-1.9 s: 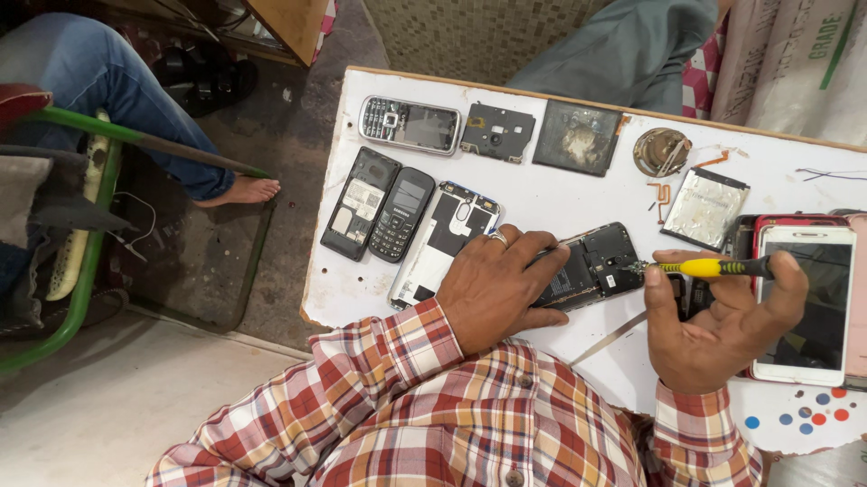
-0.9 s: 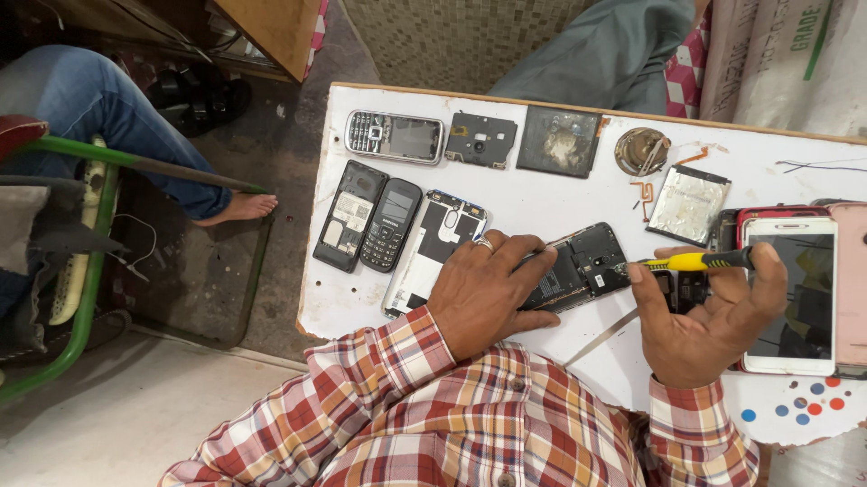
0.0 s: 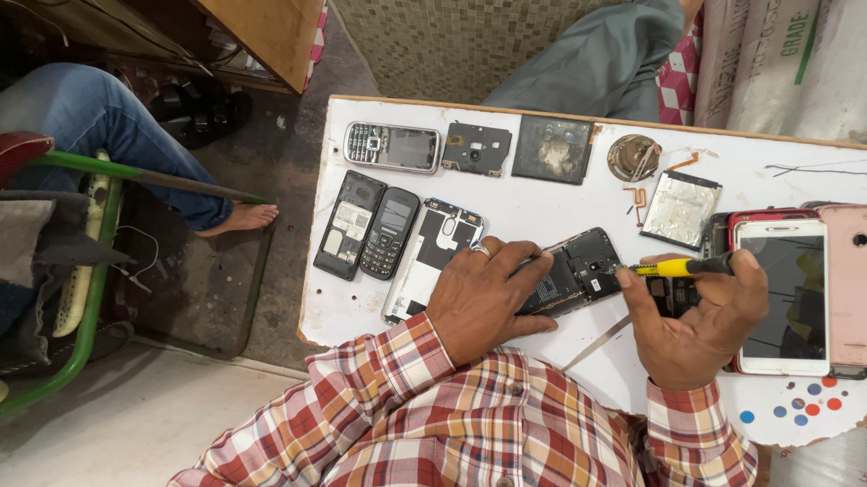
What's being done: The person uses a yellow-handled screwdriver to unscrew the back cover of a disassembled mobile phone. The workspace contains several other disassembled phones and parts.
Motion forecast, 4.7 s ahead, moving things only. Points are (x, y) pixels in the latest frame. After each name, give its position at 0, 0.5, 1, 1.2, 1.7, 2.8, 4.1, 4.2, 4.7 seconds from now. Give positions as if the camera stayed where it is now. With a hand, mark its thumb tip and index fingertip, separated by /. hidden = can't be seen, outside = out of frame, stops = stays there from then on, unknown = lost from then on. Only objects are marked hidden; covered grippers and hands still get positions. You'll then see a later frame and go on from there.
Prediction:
yellow-handled screwdriver: (676, 268) (662, 274) (660, 276) (662, 274) (677, 272) (663, 275) (655, 279) (662, 272) (663, 275)
right hand: (632, 276)/(739, 256) (621, 284)/(717, 254) (623, 282)/(721, 263) (626, 282)/(723, 258) (637, 276)/(738, 257) (625, 282)/(717, 262) (614, 282)/(712, 260) (619, 277)/(722, 254) (625, 281)/(720, 259)

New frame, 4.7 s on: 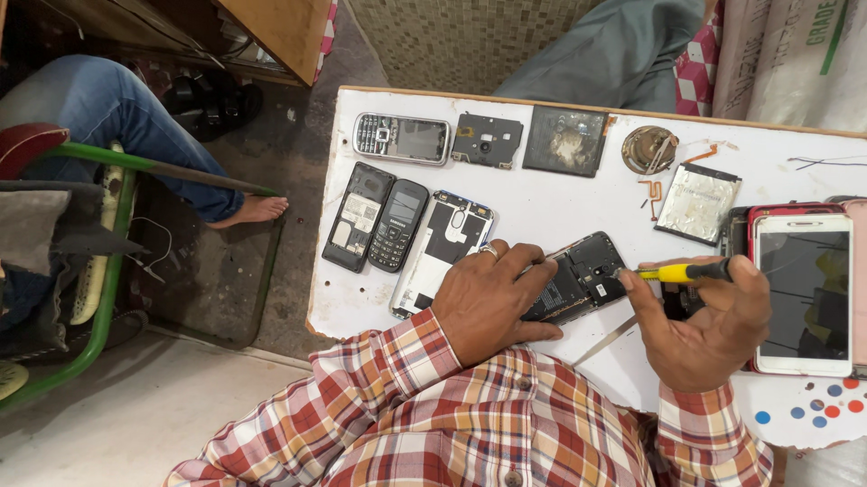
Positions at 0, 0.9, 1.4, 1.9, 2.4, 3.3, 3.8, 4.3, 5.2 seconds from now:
yellow-handled screwdriver: (675, 273) (681, 269) (676, 272) (677, 271) (678, 272) (697, 275) (680, 276) (735, 270) (635, 225)
left hand: (554, 342)/(548, 266) (554, 341)/(546, 265) (552, 342)/(546, 265) (553, 342)/(547, 264) (553, 342)/(547, 265) (588, 330)/(578, 293) (597, 324)/(577, 303) (562, 322)/(543, 275) (535, 354)/(524, 291)
right hand: (635, 279)/(734, 257) (640, 278)/(744, 256) (635, 279)/(736, 256) (638, 279)/(738, 258) (636, 277)/(742, 251) (649, 286)/(763, 250) (637, 291)/(742, 248) (687, 282)/(812, 263) (615, 238)/(698, 202)

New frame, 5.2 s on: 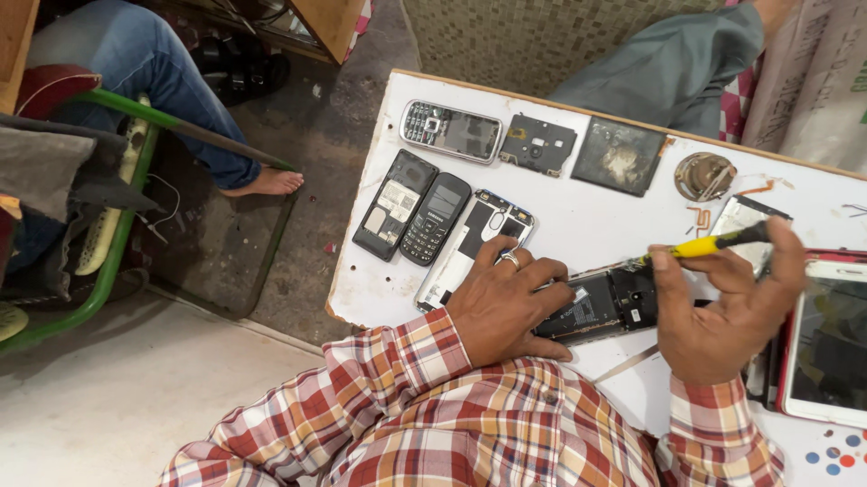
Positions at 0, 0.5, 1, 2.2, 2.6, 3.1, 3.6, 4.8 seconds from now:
yellow-handled screwdriver: (696, 248) (699, 249) (672, 262) (680, 261) (675, 261) (672, 263) (678, 262) (681, 261)
right hand: (669, 258)/(774, 233) (665, 258)/(764, 234) (647, 261)/(735, 246) (639, 263)/(743, 243) (639, 264)/(729, 244) (634, 269)/(729, 248) (640, 265)/(739, 245) (645, 265)/(743, 243)

